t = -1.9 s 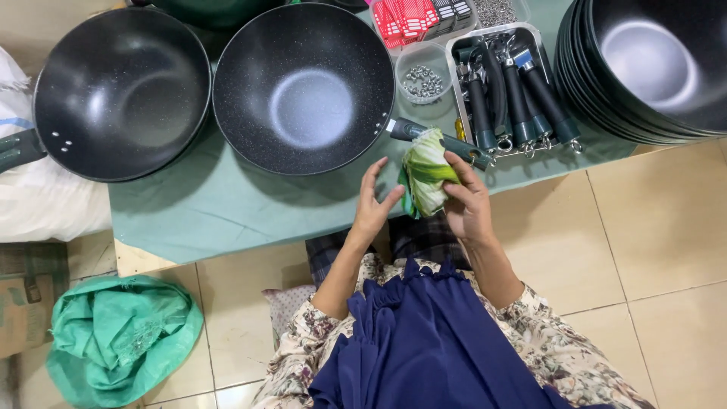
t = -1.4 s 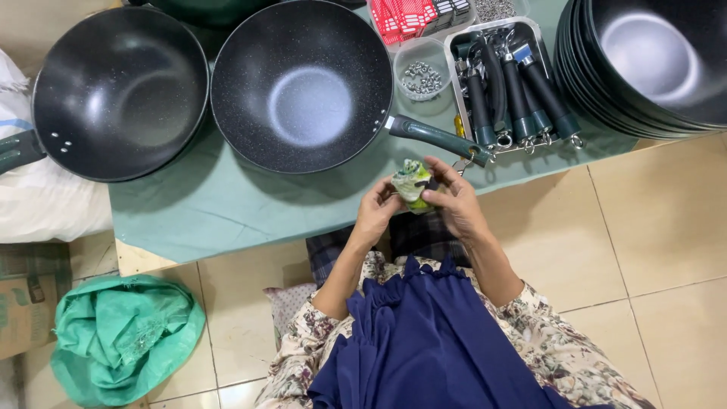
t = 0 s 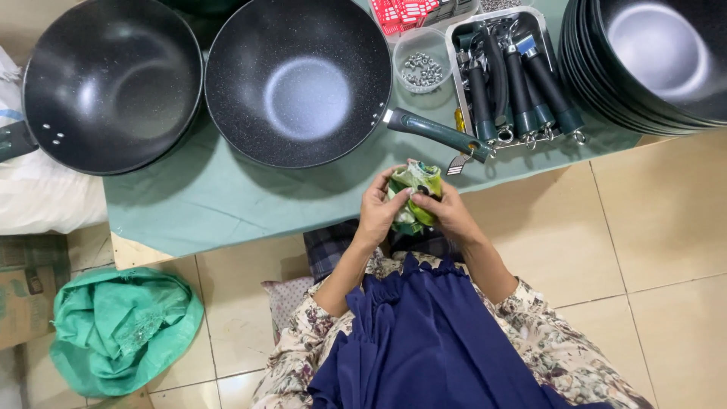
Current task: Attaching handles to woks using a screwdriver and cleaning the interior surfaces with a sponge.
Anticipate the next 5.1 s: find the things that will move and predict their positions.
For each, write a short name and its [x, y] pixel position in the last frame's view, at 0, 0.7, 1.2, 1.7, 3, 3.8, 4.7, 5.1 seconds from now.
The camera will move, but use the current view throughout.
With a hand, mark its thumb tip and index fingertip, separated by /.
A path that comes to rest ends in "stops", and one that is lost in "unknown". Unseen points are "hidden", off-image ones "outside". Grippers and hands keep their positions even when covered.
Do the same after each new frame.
green and yellow patterned cleaning cloth: [415, 195] [419, 132] [448, 137] [422, 117] [412, 124] [412, 122] [402, 129] [448, 145]
left hand: [411, 189]/[402, 165] [377, 123]/[410, 129] [370, 126]/[410, 131] [376, 118]/[402, 117] [362, 118]/[402, 120] [362, 123]/[397, 121] [355, 123]/[390, 118] [351, 124]/[388, 119]
right hand: [401, 195]/[407, 181] [414, 144]/[405, 132] [452, 152]/[443, 147] [413, 129]/[401, 110] [420, 137]/[403, 134] [404, 136]/[401, 112] [396, 143]/[387, 114] [440, 164]/[430, 132]

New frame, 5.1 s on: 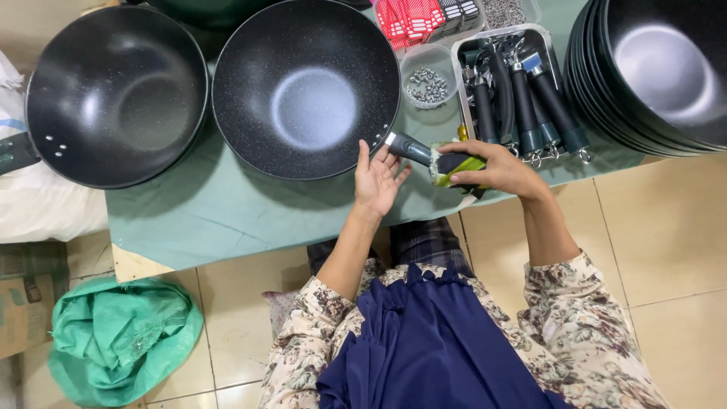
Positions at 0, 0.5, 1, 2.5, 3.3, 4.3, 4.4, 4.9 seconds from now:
green wok with black speckled interior and dark green handle: [307, 89] [310, 88] [312, 94] [310, 113] [323, 126] [328, 123] stops
green and yellow patterned cleaning cloth: [456, 166] [403, 168] [397, 192] [311, 162] [300, 168] [321, 128] [302, 148] [358, 182]
left hand: [357, 142]/[395, 137] [349, 153]/[388, 148] [298, 199]/[335, 185] [222, 168]/[232, 160] [229, 174]/[229, 157] stops
right hand: [448, 185]/[437, 153] [399, 184]/[391, 155] [394, 208]/[384, 180] [316, 183]/[326, 174] [300, 181]/[296, 168] [330, 138]/[319, 117] [308, 156]/[294, 133] [346, 189]/[354, 176]

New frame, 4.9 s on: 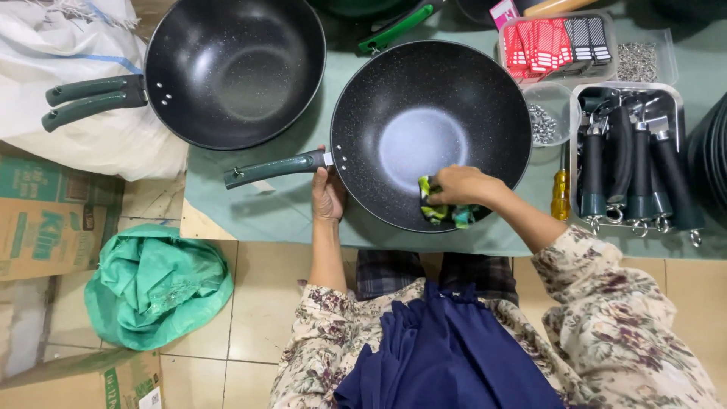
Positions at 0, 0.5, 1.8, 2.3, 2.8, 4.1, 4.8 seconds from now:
green and yellow patterned cleaning cloth: [441, 202] [463, 167] [398, 54] [390, 85] [430, 111] [344, 137] [332, 107]
right hand: [428, 206]/[436, 194] [474, 179]/[466, 172] [398, 77]/[400, 37] [398, 109]/[383, 81] [438, 135]/[431, 111] [338, 142]/[333, 112] [343, 122]/[327, 102]

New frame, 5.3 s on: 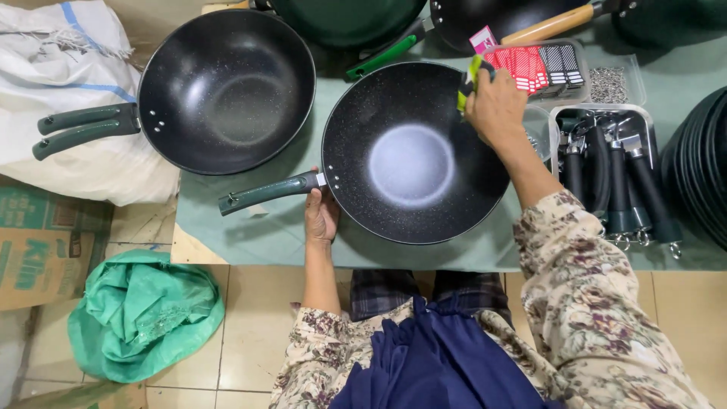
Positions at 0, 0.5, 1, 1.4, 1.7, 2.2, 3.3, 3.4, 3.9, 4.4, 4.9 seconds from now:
green wok with black speckled interior and dark green handle: [417, 152] [418, 152] [410, 94] [406, 77] [416, 128] [409, 190] [401, 168] stops
green and yellow patterned cleaning cloth: [473, 85] [489, 102] [511, 43] [529, 55] [539, 112] [509, 214] [371, 188] [372, 185] [364, 134] [401, 212] [408, 201]
left hand: [315, 189]/[317, 168] [318, 185]/[318, 169] [302, 146]/[317, 151] [289, 132]/[295, 131] [295, 158]/[292, 160] [304, 185]/[321, 170] [310, 181]/[313, 175] stops
right hand: [473, 92]/[484, 77] [467, 98]/[483, 77] [504, 38]/[512, 19] [515, 60]/[536, 46] [528, 121]/[537, 117] [507, 220]/[506, 211] [350, 211]/[340, 194] [354, 206]/[344, 189] [331, 144]/[336, 133] [379, 231]/[372, 221] [383, 220]/[380, 206]

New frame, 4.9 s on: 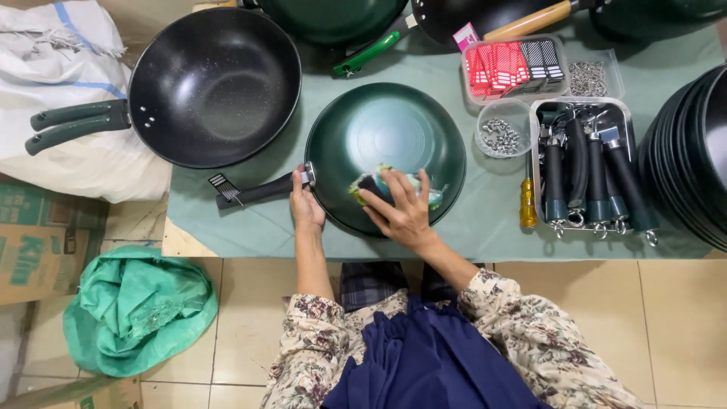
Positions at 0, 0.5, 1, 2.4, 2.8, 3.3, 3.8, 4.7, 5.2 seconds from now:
green and yellow patterned cleaning cloth: [386, 187] [432, 121] [408, 79] [356, 171] [426, 133] [428, 164] [392, 184] [424, 138] [375, 94]
right hand: [362, 207]/[359, 192] [421, 130]/[429, 111] [401, 73]/[409, 75] [337, 196]/[326, 179] [413, 146]/[418, 127] [415, 178]/[420, 160] [374, 202]/[374, 186] [415, 153]/[415, 135] [345, 97]/[349, 86]

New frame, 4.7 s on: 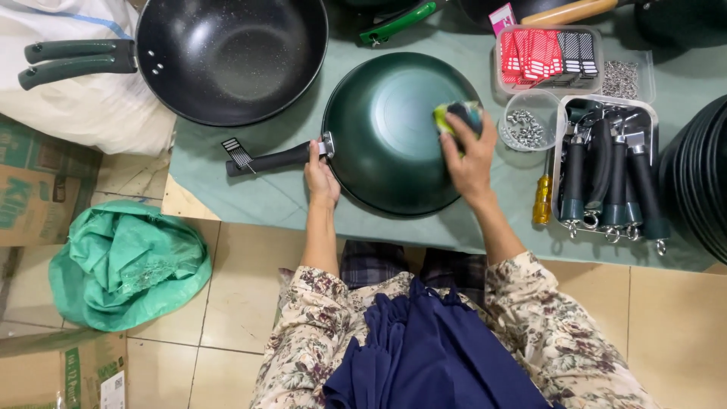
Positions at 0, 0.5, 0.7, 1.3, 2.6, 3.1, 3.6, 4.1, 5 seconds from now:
green wok with black speckled interior and dark green handle: [403, 133] [404, 134] [401, 135] [410, 136] [414, 133] [410, 132] [411, 136] [411, 141] [426, 110]
green and yellow patterned cleaning cloth: [458, 119] [409, 67] [368, 93] [305, 143] [286, 160] [354, 123] [435, 89] [471, 151] [398, 27]
left hand: [313, 139]/[323, 138] [311, 141]/[324, 136] [305, 145]/[323, 136] [327, 156]/[329, 146] [344, 153]/[332, 147] [333, 148]/[332, 149] [317, 146]/[329, 134] [310, 144]/[326, 141] [327, 144]/[323, 136]
right hand: [445, 135]/[449, 115] [378, 66]/[382, 54] [343, 107]/[344, 91] [288, 164]/[283, 152] [278, 172]/[267, 167] [336, 139]/[334, 128] [430, 84]/[432, 65] [473, 154]/[479, 135] [360, 33]/[361, 18]

